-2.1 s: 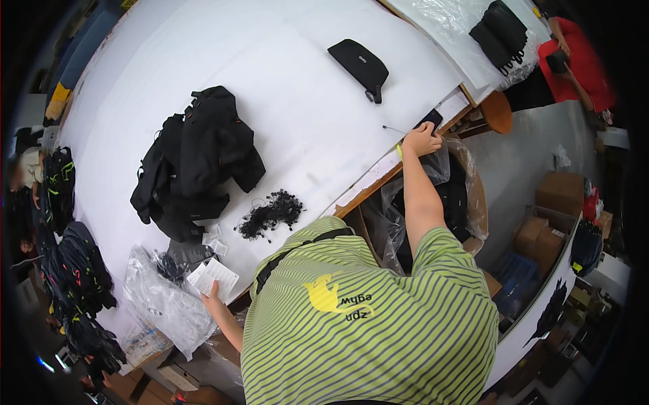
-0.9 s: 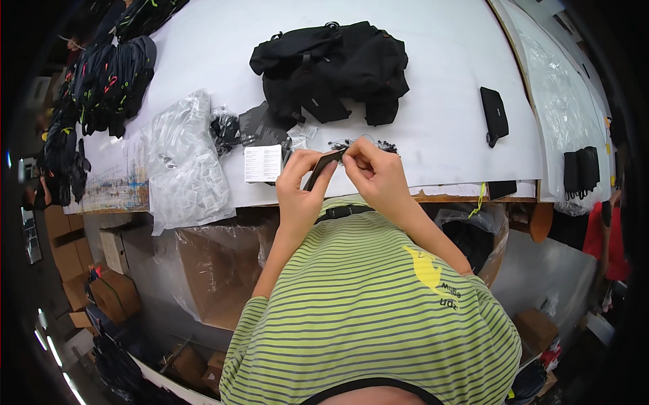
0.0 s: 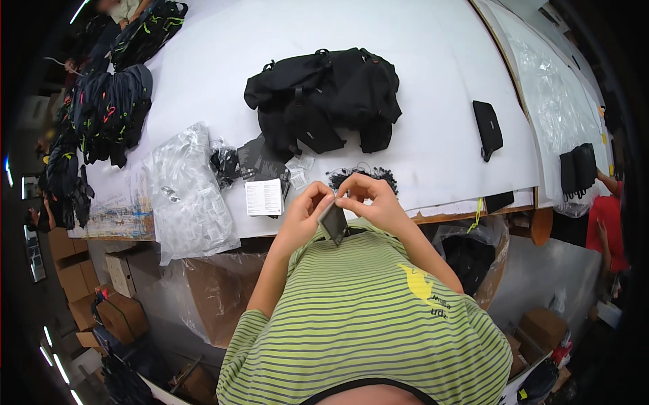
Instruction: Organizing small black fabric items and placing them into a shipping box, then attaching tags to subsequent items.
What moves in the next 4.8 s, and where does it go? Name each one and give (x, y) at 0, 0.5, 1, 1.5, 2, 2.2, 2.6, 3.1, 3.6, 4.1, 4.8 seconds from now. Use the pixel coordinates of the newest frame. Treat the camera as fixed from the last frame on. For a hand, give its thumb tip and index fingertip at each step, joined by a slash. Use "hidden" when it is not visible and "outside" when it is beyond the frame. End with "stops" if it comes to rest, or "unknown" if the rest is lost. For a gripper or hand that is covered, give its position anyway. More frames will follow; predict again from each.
black zippered fabric pouch: (313, 126) (314, 130) (321, 180) (325, 195) (294, 221) (307, 228) (310, 207) (310, 226) (317, 235) (318, 271) (304, 264)
black and white hang tag: (333, 222) (339, 159) (339, 179) (320, 203) (299, 229) (318, 212) (339, 231) (337, 227) (320, 217) (324, 219) (330, 222)
thin black tag string: (336, 196) (346, 162) (330, 167) (321, 202) (309, 219) (315, 221) (327, 217) (325, 216) (327, 238) (343, 246) (346, 220)
left hand: (331, 196)/(332, 198) (305, 102)/(293, 98) (314, 169)/(317, 158) (313, 209)/(315, 201) (283, 227)/(281, 224) (298, 231)/(298, 229) (323, 224)/(320, 221) (321, 223)/(318, 220) (323, 231)/(320, 222) (324, 265)/(336, 252) (294, 269)/(301, 254)
right hand: (341, 200)/(344, 198) (347, 159)/(346, 162) (335, 171)/(335, 167) (328, 214)/(327, 204) (323, 222)/(322, 211) (332, 215)/(335, 210) (333, 213)/(336, 217) (330, 213)/(333, 214) (330, 240)/(333, 239) (344, 231)/(347, 231) (347, 200)/(359, 201)

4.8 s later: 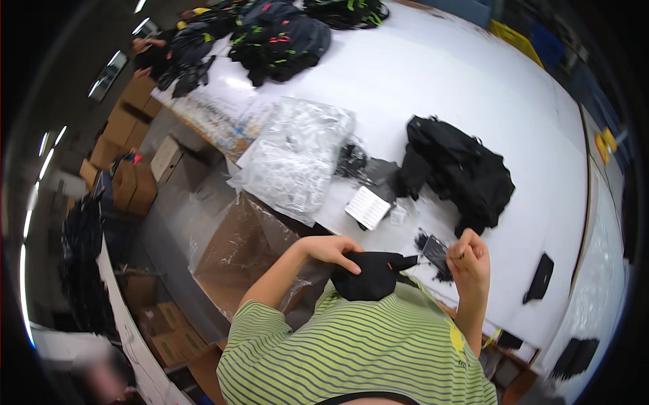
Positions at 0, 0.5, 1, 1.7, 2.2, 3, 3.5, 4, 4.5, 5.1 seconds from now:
black zippered fabric pouch: (367, 275) (371, 265) (422, 257) (415, 252) (417, 258) (452, 308) (461, 284) (462, 269) (448, 277) (445, 250)
black and white hang tag: (435, 253) (432, 238) (450, 259) (439, 248) (447, 258) (479, 273) (499, 248) (511, 248) (492, 267) (473, 284)
thin black tag string: (446, 259) (452, 256) (464, 299) (474, 269) (473, 284) (506, 290) (525, 264) (518, 263) hidden hidden
handful of small white desiccant packets: hidden hidden hidden (294, 154) (324, 130) (426, 207) stops
left hand: (358, 273)/(368, 267) (366, 261)/(365, 253) (300, 154)/(298, 147) (302, 158)/(298, 155) (335, 133)/(330, 137) (431, 302)/(443, 303) (437, 280)/(446, 269) (433, 270)/(434, 262) (431, 272)/(432, 266) (427, 247)/(428, 240)
right hand: (459, 246)/(463, 252) (470, 246)/(470, 252) (479, 310)/(475, 303) (490, 256)/(485, 269) (498, 271)/(488, 281) (528, 283)/(511, 284) (544, 254)/(530, 251) (543, 265)/(531, 263) (462, 285)/(469, 259) (481, 283)/(484, 277)

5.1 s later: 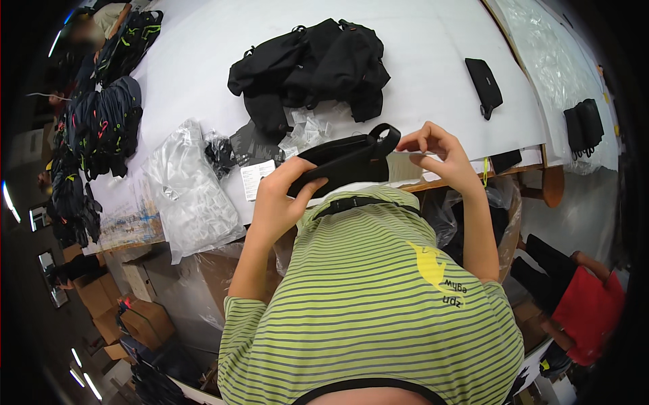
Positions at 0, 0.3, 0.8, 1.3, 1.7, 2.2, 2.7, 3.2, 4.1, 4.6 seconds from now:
black zippered fabric pouch: (340, 165) (330, 173) (307, 197) (311, 233) (323, 224) (345, 231) (344, 223) (340, 215) (351, 201) (345, 198)
black and white hang tag: (404, 167) (400, 177) (394, 194) (388, 210) (421, 163) (402, 133) (408, 139) (403, 112) hidden hidden
thin black tag string: hidden hidden hidden (361, 184) (380, 175) (401, 176) (395, 177) (394, 154) hidden hidden
left hand: (319, 181)/(313, 174) (327, 186)/(322, 174) (303, 218)/(307, 209) (296, 243)/(290, 226) (306, 241)/(300, 230) (338, 251)/(335, 236) (335, 238)/(331, 224) (335, 232)/(329, 220) (342, 205)/(342, 197) (290, 155)/(288, 151)
right hand: (412, 160)/(410, 150) (380, 169)/(386, 158) (340, 202)/(344, 195) (382, 232)/(378, 212) (415, 176)/(414, 154) (405, 120)/(399, 136) (408, 124)/(401, 142) (411, 104)/(399, 111) (364, 199)/(371, 189) (381, 214)/(388, 202)

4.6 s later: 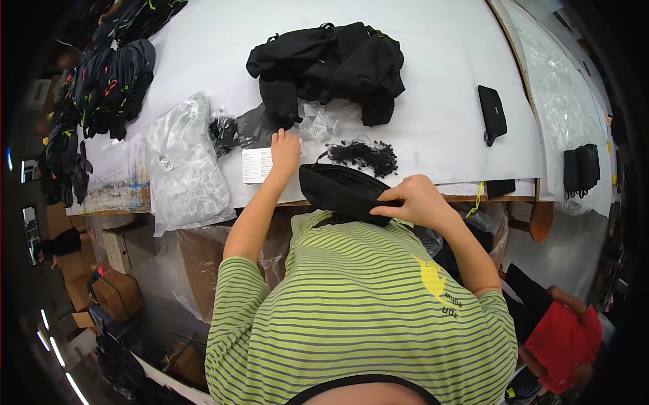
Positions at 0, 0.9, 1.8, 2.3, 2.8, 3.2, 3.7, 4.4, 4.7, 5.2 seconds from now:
black zippered fabric pouch: (345, 193) (319, 128) (316, 144) (333, 146) (346, 158) (363, 171) (472, 104) (488, 110) stops
left hand: (293, 146)/(292, 142) (318, 140)/(313, 123) (312, 136)/(317, 126) (308, 140)/(320, 134) (300, 165)/(291, 124) (318, 151)/(324, 149) (257, 154)/(251, 147) (249, 157)/(230, 155) (247, 157)/(234, 160) (240, 163)/(235, 169)
right hand: (377, 215)/(386, 205) (353, 166)/(363, 153) (361, 161)/(361, 155) (358, 187)/(337, 164) (391, 161)/(384, 129) (417, 167)/(406, 153) (483, 124)/(489, 115) (427, 141)/(428, 138) (364, 146)/(368, 141) (381, 140)/(384, 140)

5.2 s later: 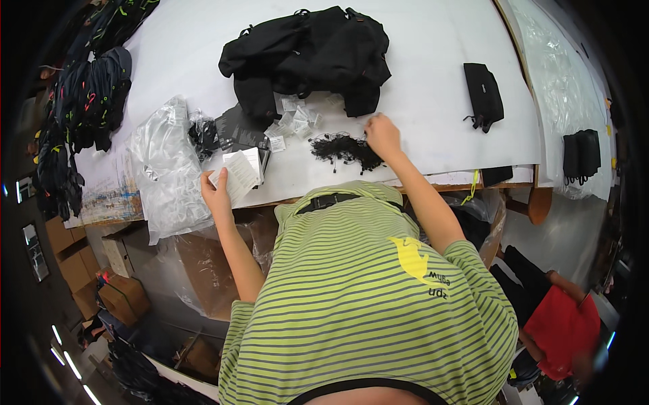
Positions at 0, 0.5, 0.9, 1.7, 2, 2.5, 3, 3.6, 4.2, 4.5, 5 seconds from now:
black zippered fabric pouch: hidden hidden hidden hidden hidden (331, 69) (331, 69) (335, 91) (326, 114) (320, 113) (320, 115)
black and white hang tag: (235, 177) (275, 164) (288, 154) (312, 161) (320, 166) (322, 175) (337, 151) (334, 150) (329, 150) (327, 150) (338, 148)
thin black tag string: (367, 132) (405, 122) (346, 130) (336, 139) (334, 142) (337, 143) (331, 132) (341, 120) (332, 145) (332, 142) (339, 143)
left hand: (221, 168)/(217, 174) (261, 146)/(256, 144) (309, 155)/(293, 136) (325, 151)/(317, 140) (331, 154)/(322, 145) (314, 145)/(328, 146) (316, 114)/(315, 114) (331, 119)/(333, 116) (322, 143)/(320, 141) (307, 139)/(308, 138) (333, 148)/(331, 145)
right hand: (368, 128)/(371, 127) (423, 110)/(419, 112) (352, 124)/(355, 125) (341, 144)/(345, 144) (339, 149)/(344, 144) (340, 148)/(343, 146) (334, 136)/(336, 142) (346, 125)/(348, 124) (336, 154)/(337, 147) (355, 143)/(359, 137) (347, 140)/(347, 141)

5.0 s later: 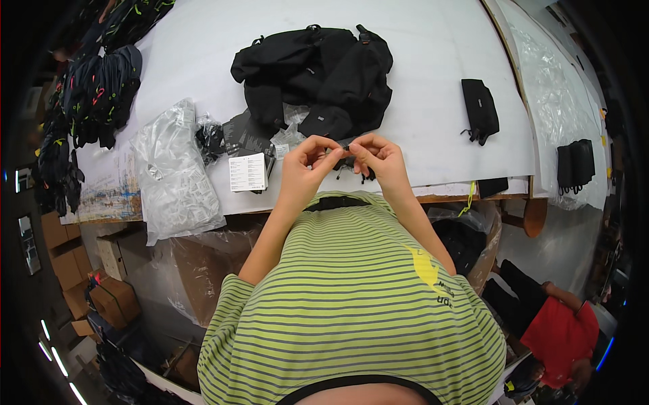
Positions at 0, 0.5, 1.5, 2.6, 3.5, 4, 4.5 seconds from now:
black zippered fabric pouch: (329, 122) (325, 127) (339, 132) (336, 131) (337, 150) (339, 163) (329, 174)
black and white hang tag: (345, 152) (349, 171) (345, 176) (352, 180) hidden hidden hidden
thin black tag string: (345, 149) (342, 165) (340, 158) (341, 165) hidden hidden hidden
left hand: (339, 153)/(337, 151) (341, 167)/(336, 162) (330, 154)/(331, 157) (338, 167)/(334, 164) (330, 168)/(329, 151) (321, 176)/(326, 167) (319, 184)/(324, 173)
right hand: (353, 146)/(352, 148) (346, 164)/(347, 164) (351, 156)/(349, 157) (347, 161)/(347, 161) (363, 160)/(365, 153) (369, 166)/(370, 159) (361, 181)/(358, 162)

